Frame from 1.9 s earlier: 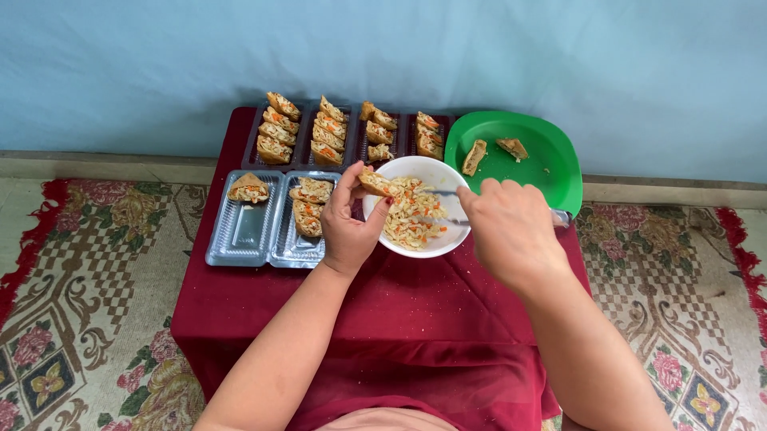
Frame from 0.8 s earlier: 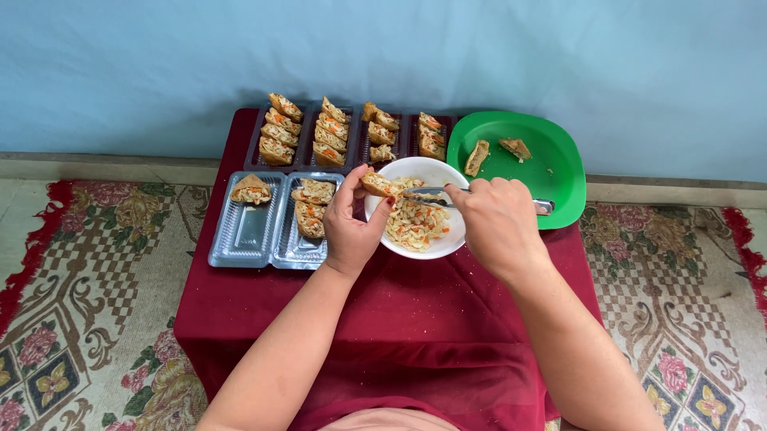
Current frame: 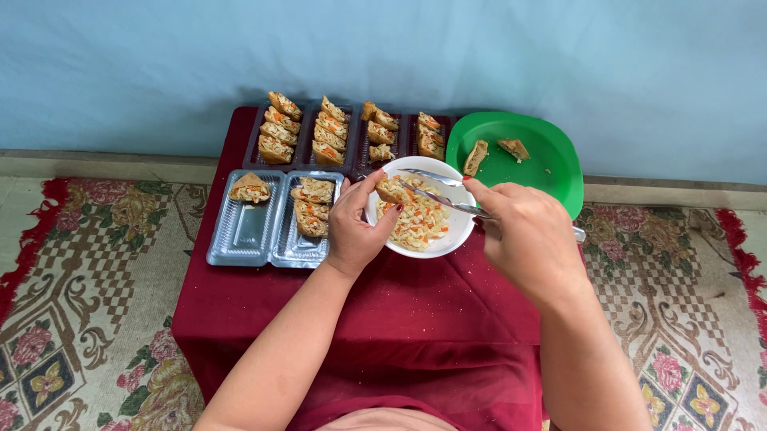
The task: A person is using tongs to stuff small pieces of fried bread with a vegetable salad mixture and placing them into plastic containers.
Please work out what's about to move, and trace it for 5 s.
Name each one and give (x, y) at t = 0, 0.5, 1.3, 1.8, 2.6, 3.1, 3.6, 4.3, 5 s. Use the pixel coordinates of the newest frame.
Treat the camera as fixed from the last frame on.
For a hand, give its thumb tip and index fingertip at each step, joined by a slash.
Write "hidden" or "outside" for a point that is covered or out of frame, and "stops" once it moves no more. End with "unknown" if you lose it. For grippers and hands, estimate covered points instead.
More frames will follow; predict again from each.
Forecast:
metal tongs: (484, 207) (494, 208) (471, 217) (485, 211) (485, 213) (476, 208) (482, 212) (502, 218) (482, 219)
triangular piece of fried bread: (392, 192) (386, 187) (378, 184) (392, 192) (383, 189) (389, 192) stops
left hand: (400, 208)/(381, 172) (394, 205)/(374, 168) (385, 199)/(362, 164) (401, 210)/(381, 172) (396, 208)/(388, 185) (390, 206)/(382, 171) (394, 211)/(375, 167) (395, 212)/(379, 171) (395, 212)/(380, 174)
right hand: (492, 219)/(468, 191) (499, 223)/(475, 190) (474, 229)/(447, 208) (494, 222)/(471, 196) (496, 226)/(464, 197) (481, 219)/(452, 200) (489, 224)/(465, 197) (509, 230)/(487, 200) (488, 229)/(459, 211)

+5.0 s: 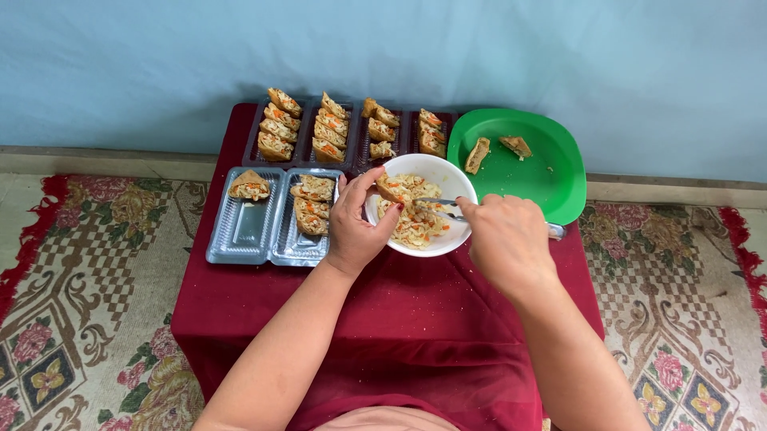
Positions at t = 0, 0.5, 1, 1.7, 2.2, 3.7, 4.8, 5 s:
metal tongs: (485, 217) (486, 214) (504, 219) (500, 214) (487, 221) (499, 219) (469, 216) (470, 216)
left hand: (397, 210)/(382, 172) (400, 211)/(385, 172) (401, 211)/(387, 181) (401, 212)/(388, 180) (404, 209)/(388, 180) (398, 209)/(383, 183) (400, 214)/(394, 186) (407, 214)/(400, 189)
right hand: (491, 227)/(462, 209) (493, 226)/(466, 203) (509, 234)/(488, 205) (505, 227)/(485, 192) (493, 234)/(471, 206) (503, 235)/(488, 192) (470, 234)/(474, 198) (471, 233)/(476, 198)

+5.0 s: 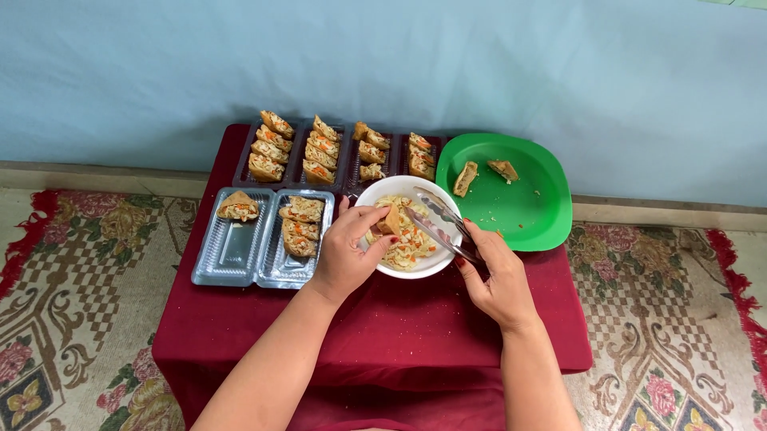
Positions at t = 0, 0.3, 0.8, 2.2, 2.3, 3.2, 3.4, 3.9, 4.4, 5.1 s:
metal tongs: (458, 239) (457, 240) (460, 241) (490, 221) (491, 222) (484, 203) (479, 200) (483, 196) (507, 189) (502, 202)
triangular piece of fried bread: (388, 221) (387, 219) (385, 218) (347, 196) (348, 196) (365, 174) (358, 175) (360, 174) (375, 182) (379, 185)
left hand: (396, 236)/(389, 212) (391, 229)/(386, 216) (385, 222)/(380, 212) (327, 198)/(342, 181) (327, 201)/(340, 182) (370, 192)/(356, 156) (370, 197)/(349, 156) (372, 194)/(352, 161) (385, 205)/(364, 167) (390, 205)/(368, 168)
right hand: (459, 256)/(464, 221) (458, 256)/(464, 221) (458, 255)/(466, 223) (483, 234)/(477, 201) (481, 237)/(466, 209) (477, 220)/(475, 220) (475, 221)/(473, 218) (492, 215)/(475, 216) (510, 199)/(483, 178) (511, 214)/(483, 207)

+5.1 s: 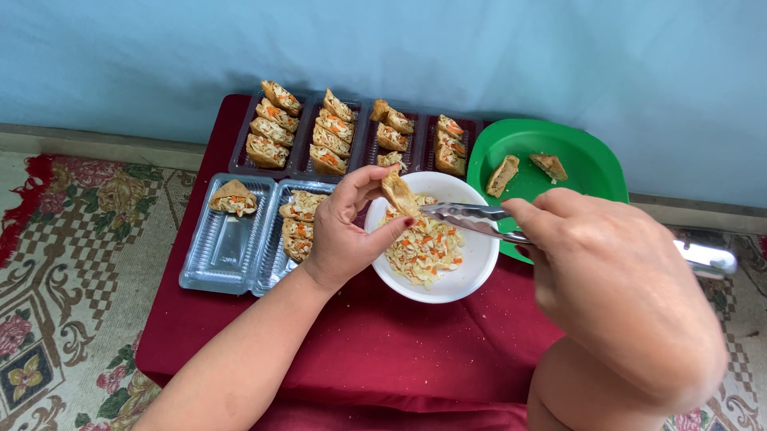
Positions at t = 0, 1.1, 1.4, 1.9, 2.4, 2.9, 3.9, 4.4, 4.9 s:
metal tongs: (561, 235) (499, 221) (532, 221) (501, 219) (520, 215) (491, 217) (506, 232) (524, 219) (507, 214)
triangular piece of fried bread: (400, 195) (388, 183) (386, 183) (389, 185) (402, 195) (401, 193) (394, 188) (396, 191) (399, 192)
left hand: (412, 221)/(388, 173) (400, 210)/(377, 162) (399, 209)/(375, 163) (400, 211)/(376, 163) (413, 219)/(387, 173) (415, 222)/(389, 172) (406, 213)/(381, 169) (409, 217)/(385, 170) (411, 221)/(391, 172)
right hand: (571, 252)/(534, 237) (484, 235)/(481, 239) (522, 235)/(505, 234) (488, 242)/(484, 237) (526, 222)/(496, 187) (480, 219)/(472, 191) (494, 242)/(473, 224) (517, 219)/(500, 202) (502, 216)/(485, 195)

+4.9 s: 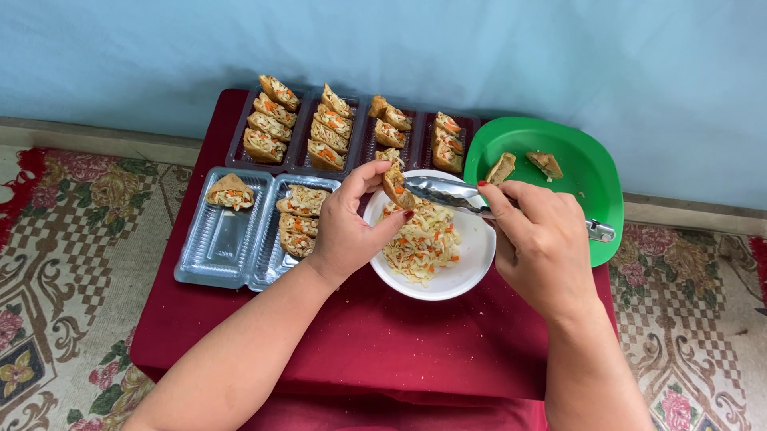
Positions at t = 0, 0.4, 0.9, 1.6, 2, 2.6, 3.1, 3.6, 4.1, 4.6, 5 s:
metal tongs: (503, 208) (545, 237) (535, 233) (549, 214) (553, 239) (527, 239) (503, 230) (540, 220) (530, 217) (558, 232) (521, 231)
triangular piece of fried bread: (397, 187) (396, 187) (397, 188) (410, 200) (402, 190) (402, 190) (404, 192) (405, 195) (405, 195) (400, 185) (402, 188)
left hand: (408, 215)/(389, 166) (407, 215)/(386, 168) (407, 215)/(388, 168) (415, 232)/(402, 183) (412, 217)/(393, 171) (411, 214)/(393, 171) (412, 216)/(394, 171) (413, 221)/(396, 176) (415, 222)/(397, 175) (411, 213)/(391, 167) (411, 213)/(391, 168)
right hand: (498, 210)/(482, 190) (547, 249)/(513, 213) (519, 243)/(507, 247) (567, 225)/(517, 183) (557, 258)/(520, 239) (518, 248)/(481, 217) (490, 240)/(471, 233) (543, 229)/(507, 194) (539, 230)/(497, 185) (557, 242)/(530, 214) (521, 242)/(488, 213)

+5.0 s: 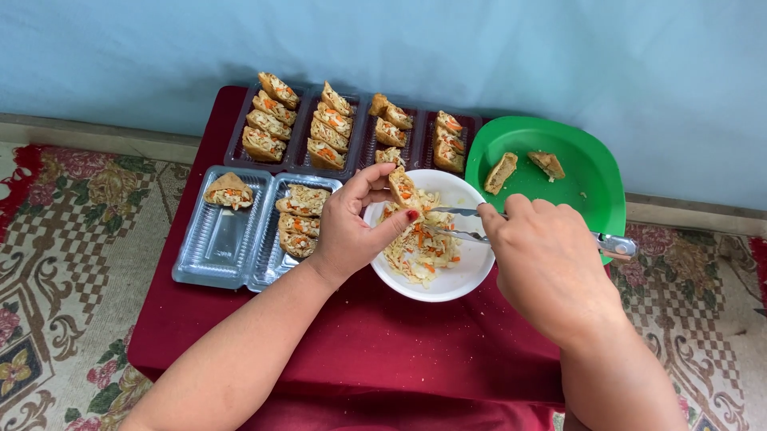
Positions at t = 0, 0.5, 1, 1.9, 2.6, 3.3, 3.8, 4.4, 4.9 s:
metal tongs: (525, 233) (558, 223) (547, 227) (544, 228) (528, 239) (553, 220) (527, 220) (531, 223) (525, 226)
left hand: (414, 215)/(393, 169) (415, 223)/(400, 175) (416, 227)/(402, 179) (418, 229)/(404, 182) (414, 219)/(396, 174) (412, 224)/(400, 176) stops
right hand: (525, 244)/(491, 215) (568, 235)/(539, 226) (558, 236)/(520, 211) (554, 239)/(525, 227) (526, 250)/(484, 213) (568, 225)/(529, 207) (528, 229)/(483, 194) (524, 229)/(488, 196) (516, 231)/(482, 196)

